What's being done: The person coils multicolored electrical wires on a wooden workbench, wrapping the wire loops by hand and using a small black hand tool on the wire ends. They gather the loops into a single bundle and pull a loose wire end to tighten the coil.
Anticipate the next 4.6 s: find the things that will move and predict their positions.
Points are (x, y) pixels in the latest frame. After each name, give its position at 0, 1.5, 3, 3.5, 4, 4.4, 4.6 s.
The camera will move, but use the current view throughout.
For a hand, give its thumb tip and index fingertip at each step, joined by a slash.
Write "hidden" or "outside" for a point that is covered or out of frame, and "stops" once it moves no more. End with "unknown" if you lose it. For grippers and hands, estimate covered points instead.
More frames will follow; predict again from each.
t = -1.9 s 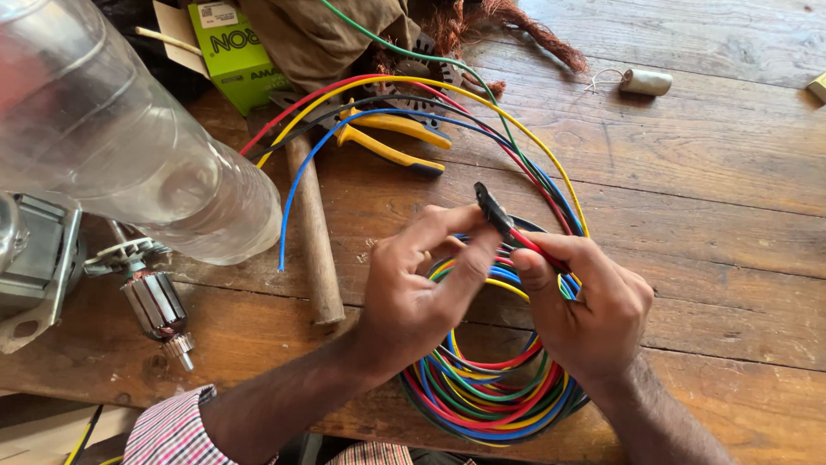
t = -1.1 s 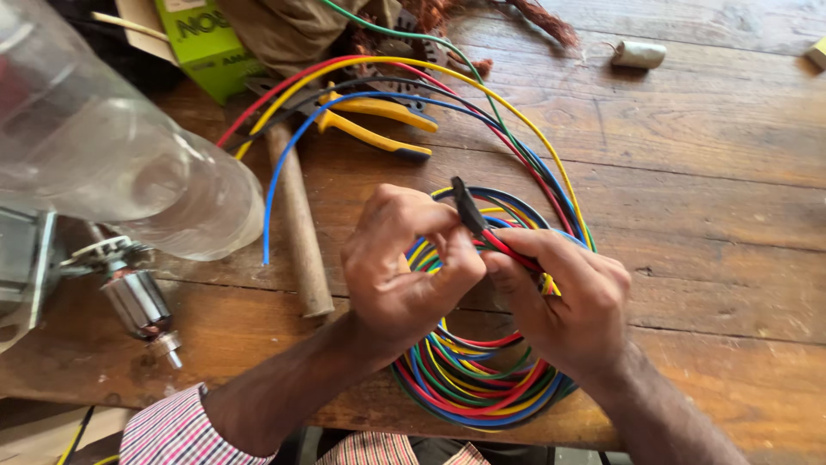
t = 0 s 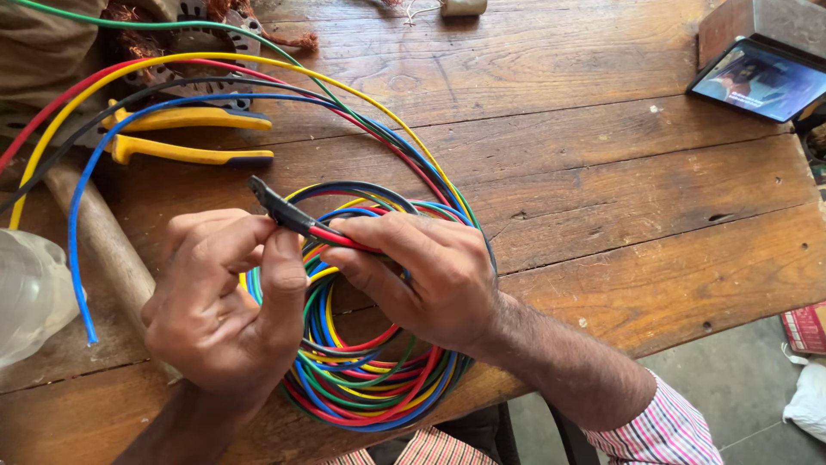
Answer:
coil of multicolored wires: (374, 310) (375, 311) (377, 315) (401, 297) stops
strip of black tape: (280, 208) (284, 198) (270, 216) (372, 163) (390, 194) (384, 206) (384, 210)
left hand: (285, 233)/(269, 225) (300, 234)/(296, 222) (285, 241)/(294, 261) (344, 223)/(317, 171) (369, 223)/(372, 168) (357, 246)/(365, 221) (364, 253)/(369, 233)
right hand: (333, 264)/(342, 233) (332, 249)/(346, 222) (337, 261)/(324, 199) (426, 185)/(410, 195) (423, 182)/(407, 197) (410, 198)/(401, 220) (412, 198)/(400, 220)

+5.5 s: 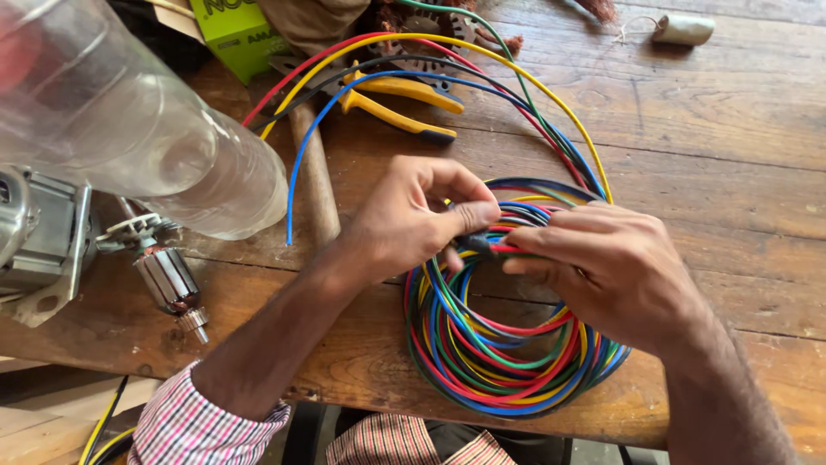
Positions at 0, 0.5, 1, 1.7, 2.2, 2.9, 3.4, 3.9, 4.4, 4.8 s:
strip of black tape: (475, 243) (581, 156) (531, 185) (487, 195) (451, 264) (542, 166) (529, 200) (510, 245) (555, 199) (535, 189)
left hand: (494, 214)/(493, 213) (494, 182)/(509, 164) (495, 209)/(525, 158) (472, 204)/(461, 186) (457, 234)/(465, 238) (509, 224)/(480, 122) (523, 245)/(519, 235) (493, 208)/(486, 243) (517, 218)/(526, 218) (526, 214)/(525, 177)
right hand: (513, 274)/(514, 238) (628, 177)/(624, 161) (562, 212)/(554, 192) (525, 211)/(512, 173) (478, 272)/(485, 240) (571, 187)/(567, 161) (551, 193)/(545, 168) (535, 256)/(526, 234) (572, 199)/(569, 181) (549, 201)/(556, 162)

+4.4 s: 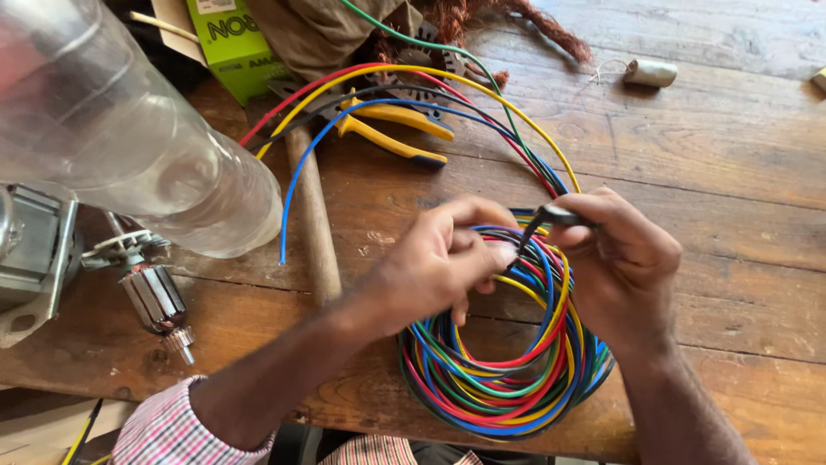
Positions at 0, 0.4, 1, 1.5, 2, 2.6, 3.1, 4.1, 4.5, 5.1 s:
strip of black tape: (538, 223) (521, 214) (501, 236) (499, 269) (508, 203) (451, 252) (527, 225) (451, 269) (487, 247) (446, 228)
left hand: (503, 241)/(511, 240) (513, 238)/(512, 202) (500, 265)/(487, 273) (480, 231)/(481, 260) (510, 242)/(456, 129) (497, 241)/(494, 250) (504, 228)/(507, 252) (499, 246)/(478, 264) (484, 201)/(468, 245) (504, 230)/(488, 232)
right hand: (555, 224)/(551, 207) (534, 225)/(540, 189) (539, 247)/(513, 199) (514, 270)/(516, 248) (548, 228)/(544, 197) (526, 245)/(512, 212) (564, 214)/(556, 199) (528, 251)/(511, 221) (505, 274)/(503, 239) (509, 252)/(521, 230)

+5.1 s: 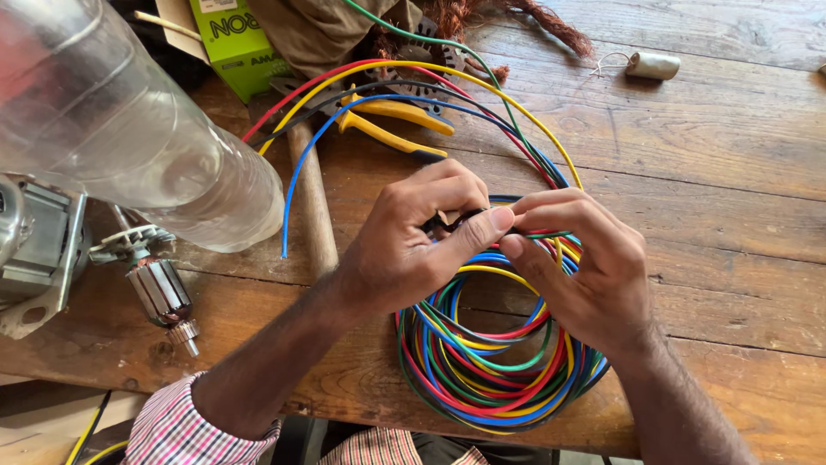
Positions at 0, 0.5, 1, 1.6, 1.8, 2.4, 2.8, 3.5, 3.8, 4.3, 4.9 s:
strip of black tape: (445, 222) (442, 216) (449, 211) (469, 215) (467, 213) (464, 210) (449, 198) (445, 189) (435, 175) (487, 193) (438, 209)
left hand: (502, 224)/(486, 226) (496, 207)/(490, 236) (500, 200)/(490, 233) (473, 156)/(465, 203) (468, 154)/(460, 196) (518, 226)/(486, 231) (494, 193)/(456, 211) (486, 176)/(451, 196) (468, 155)/(446, 179) (481, 185)/(457, 199) (466, 213)/(456, 215)
right hand: (508, 246)/(520, 224) (505, 255)/(514, 243) (515, 266)/(502, 256) (502, 278)/(483, 262) (490, 280)/(481, 261) (518, 242)/(512, 215) (493, 259)/(490, 227) (490, 280)/(480, 237) (482, 289)/(472, 240) (550, 199)/(560, 178) (515, 254)/(507, 194)

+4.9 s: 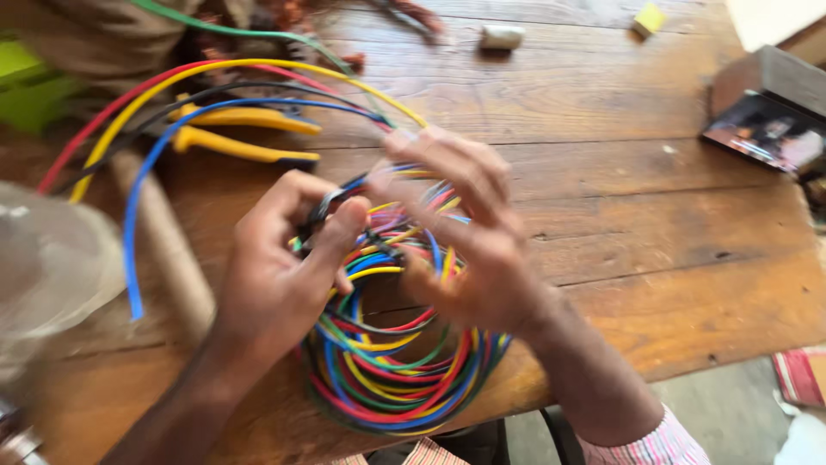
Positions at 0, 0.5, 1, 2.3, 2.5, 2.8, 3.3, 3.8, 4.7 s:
coil of multicolored wires: (403, 320) (420, 300) stops
strip of black tape: (329, 216) (367, 231) (373, 215) (382, 230) hidden hidden hidden hidden (427, 184)
left hand: (359, 214)/(350, 217) (356, 258)/(364, 244) (352, 233)/(343, 219) (367, 255)/(379, 215) (343, 233)/(345, 203) (352, 240)/(365, 211) (356, 243)/(349, 230) (358, 263)/(366, 254) (361, 256)/(376, 239)
right hand: (417, 244)/(392, 190) (409, 249)/(397, 229) (377, 269)/(377, 224) (386, 248)/(380, 229) (390, 252)/(370, 220) (377, 257)/(378, 229) (392, 254)/(370, 222) (380, 268)/(369, 234) (423, 201)/(417, 178)

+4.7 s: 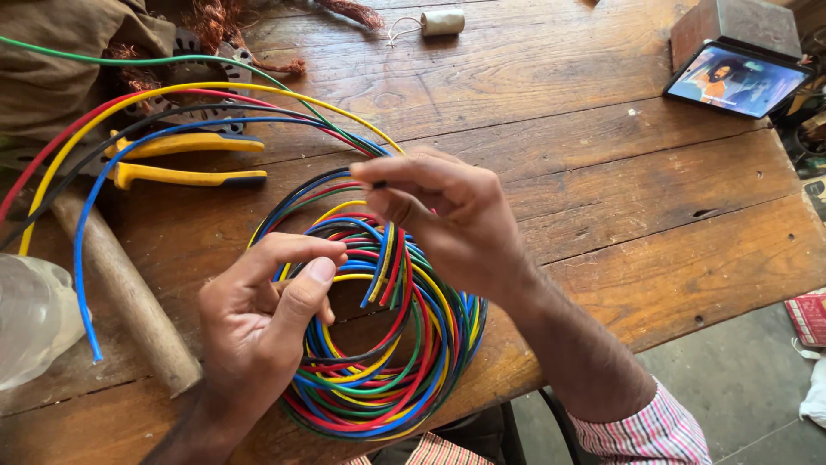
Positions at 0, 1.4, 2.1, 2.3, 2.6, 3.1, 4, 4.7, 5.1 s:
coil of multicolored wires: (374, 307) (374, 307) (353, 313) (356, 313) (359, 309) (353, 312) (346, 311) (329, 338) (299, 427)
left hand: (322, 266)/(336, 247) (350, 260)/(349, 236) (407, 293)/(389, 272) (392, 281)/(380, 270) (360, 247)/(366, 245) (384, 280)/(370, 263) (397, 292)/(375, 262) (474, 390)/(446, 324) (287, 293)/(257, 230)
right hand: (376, 202)/(368, 180) (437, 135)/(429, 127) (391, 212)/(373, 167) (395, 201)/(377, 154) (401, 203)/(377, 166) (397, 206)/(374, 173) (397, 201)/(381, 155) (386, 203)/(371, 172) (502, 116)/(457, 104)

